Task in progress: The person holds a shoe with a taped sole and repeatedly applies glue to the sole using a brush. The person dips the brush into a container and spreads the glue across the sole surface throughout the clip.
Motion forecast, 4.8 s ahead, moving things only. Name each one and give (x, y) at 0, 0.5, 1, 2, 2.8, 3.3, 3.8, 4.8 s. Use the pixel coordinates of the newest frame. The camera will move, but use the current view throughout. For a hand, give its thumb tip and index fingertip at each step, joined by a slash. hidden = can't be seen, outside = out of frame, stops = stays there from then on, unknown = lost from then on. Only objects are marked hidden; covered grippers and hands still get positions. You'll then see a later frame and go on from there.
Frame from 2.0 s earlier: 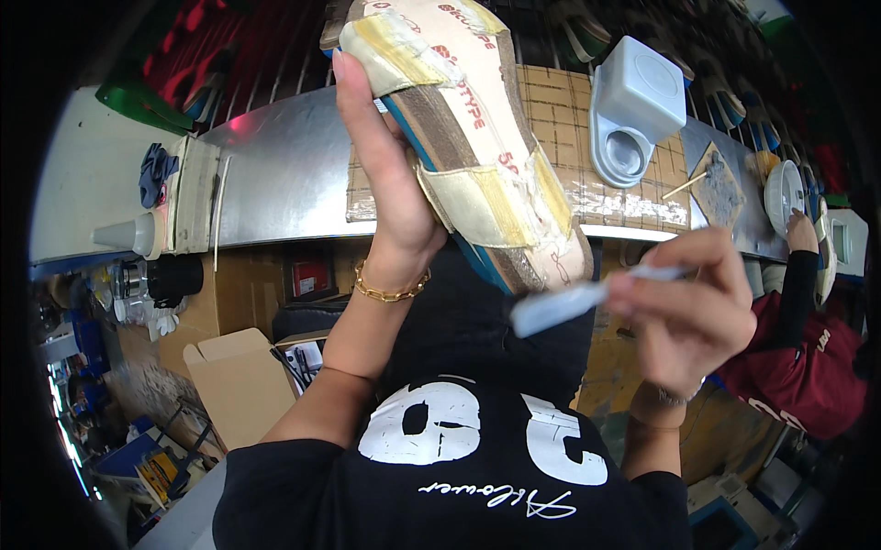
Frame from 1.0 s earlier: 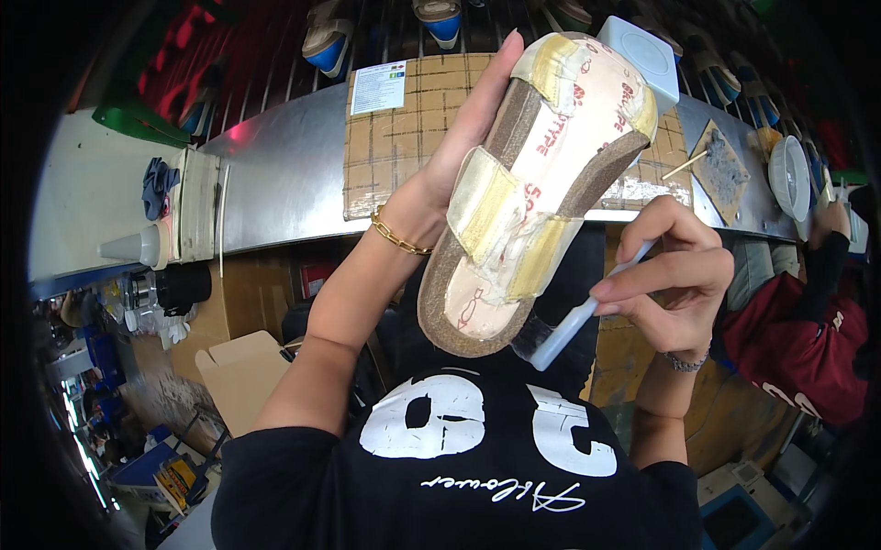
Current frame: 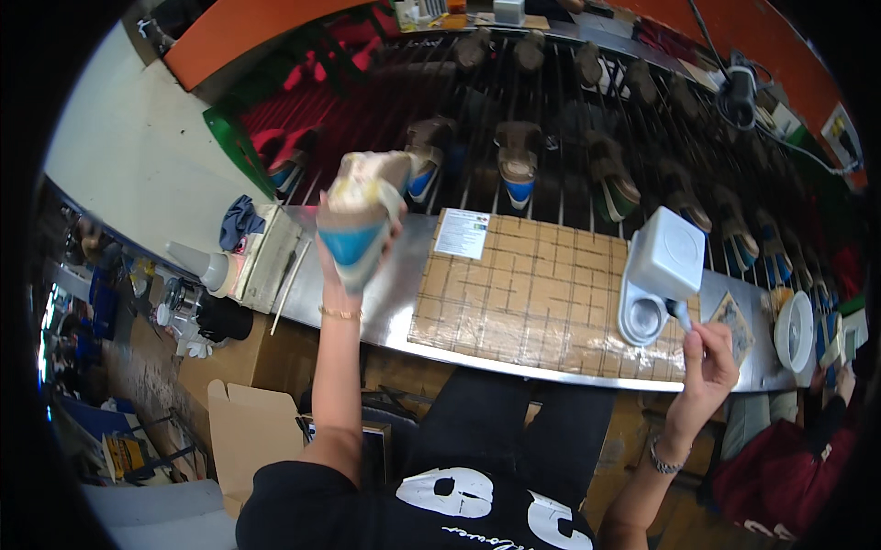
cream-strap sandal on teal last: (362, 213) (337, 148) (340, 169) stops
cream-strap sandal on blue last: (428, 155) (428, 155) (415, 156) (457, 257) (588, 376) (603, 388) (605, 391) (595, 374)
glue brush with pale handle: (684, 319) (673, 349) (650, 344) (663, 322) (690, 357) (697, 345) (685, 376) (667, 375)
left hand: (325, 200)/(390, 186) (308, 153)/(336, 150) (429, 159)/(406, 137) (322, 323)/(394, 229) (579, 368)/(564, 305) (578, 378)/(574, 312) (573, 386)/(564, 307) (564, 360)/(540, 274)
right hand: (682, 338)/(688, 328) (674, 360)/(676, 351) (651, 355)/(643, 342) (670, 333)/(673, 323) (698, 365)/(710, 350) (701, 351)/(714, 339) (689, 385)/(700, 365) (677, 393)/(689, 373)

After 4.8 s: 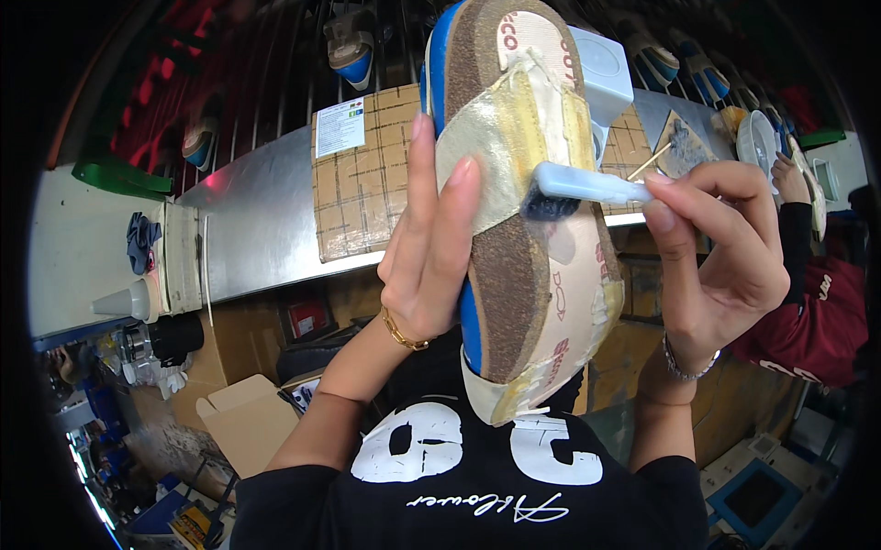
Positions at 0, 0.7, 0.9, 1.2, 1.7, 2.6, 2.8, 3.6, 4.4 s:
cream-strap sandal on blue last: (523, 213) (502, 207) (504, 212) (513, 211) (493, 188) (511, 212) (513, 216) (489, 197) (456, 225)
glue brush with pale handle: (622, 190) (605, 275) (595, 296) (609, 194) (581, 238) (585, 305) (583, 323) (567, 336) (568, 330)
left hand: (475, 207)/(400, 114) (458, 178)/(396, 96) (481, 179)/(411, 96) (492, 161)/(416, 93) (481, 138)/(397, 80) (486, 150)/(414, 80) (487, 157)/(421, 86) (468, 166)/(415, 102) (450, 165)/(433, 109)
right hand: (646, 213)/(654, 180) (616, 289)/(624, 255) (602, 304)/(613, 276) (621, 205)/(625, 168) (602, 247)/(605, 218) (602, 300)/(597, 283) (594, 324)/(607, 306) (576, 337)/(573, 316) (581, 311)/(587, 293)

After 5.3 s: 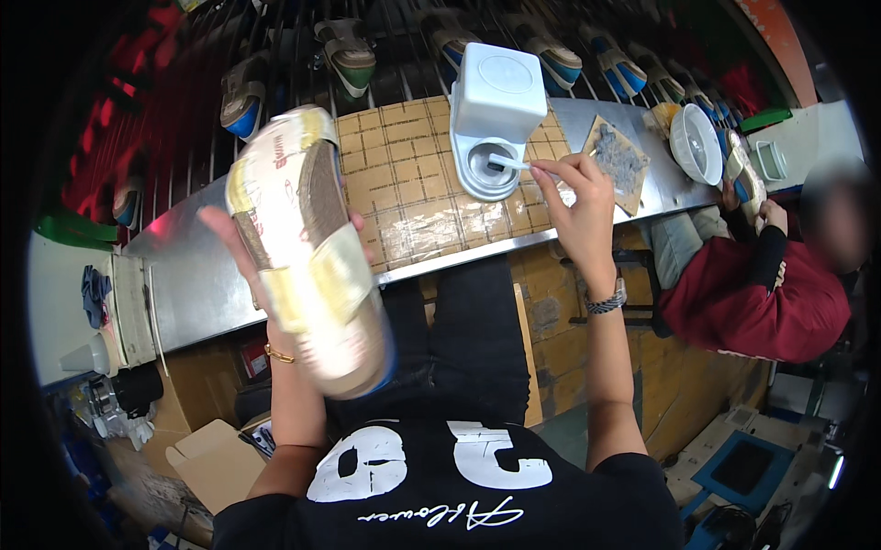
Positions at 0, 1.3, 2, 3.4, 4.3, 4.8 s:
cream-strap sandal on blue last: (310, 250) (445, 263) (445, 276) (403, 270) (401, 277) (386, 275)
glue brush with pale handle: (520, 165) (525, 193) (517, 269) (460, 227) (474, 273) (469, 313)
left hand: (198, 222)/(314, 150) (373, 299)/(448, 242) (356, 281)/(457, 230) (287, 196)/(404, 157) (272, 197)/(410, 159) (245, 203)/(375, 148)
right hand: (540, 171)/(540, 162) (544, 206)/(549, 178) (533, 276)/(537, 243) (483, 238)/(476, 215) (500, 273)/(482, 254) (503, 318)/(475, 291)

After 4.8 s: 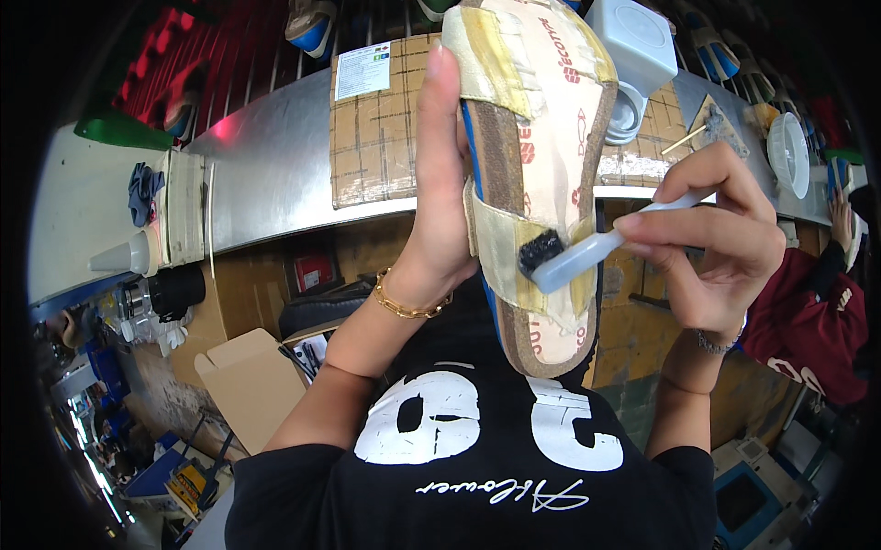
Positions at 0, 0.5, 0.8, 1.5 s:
cream-strap sandal on blue last: (534, 176) (525, 164) (470, 128) (442, 119)
glue brush with pale handle: (613, 239) (620, 85) (587, 210) (583, 217)
left hand: (390, 54)/(536, 48) (383, 62)/(489, 45) (337, 50)/(445, 28) (294, 70)/(419, 25)
right hand: (641, 254)/(631, 215) (646, 102)/(637, 81) (600, 211)/(597, 194) (596, 240)/(602, 205)

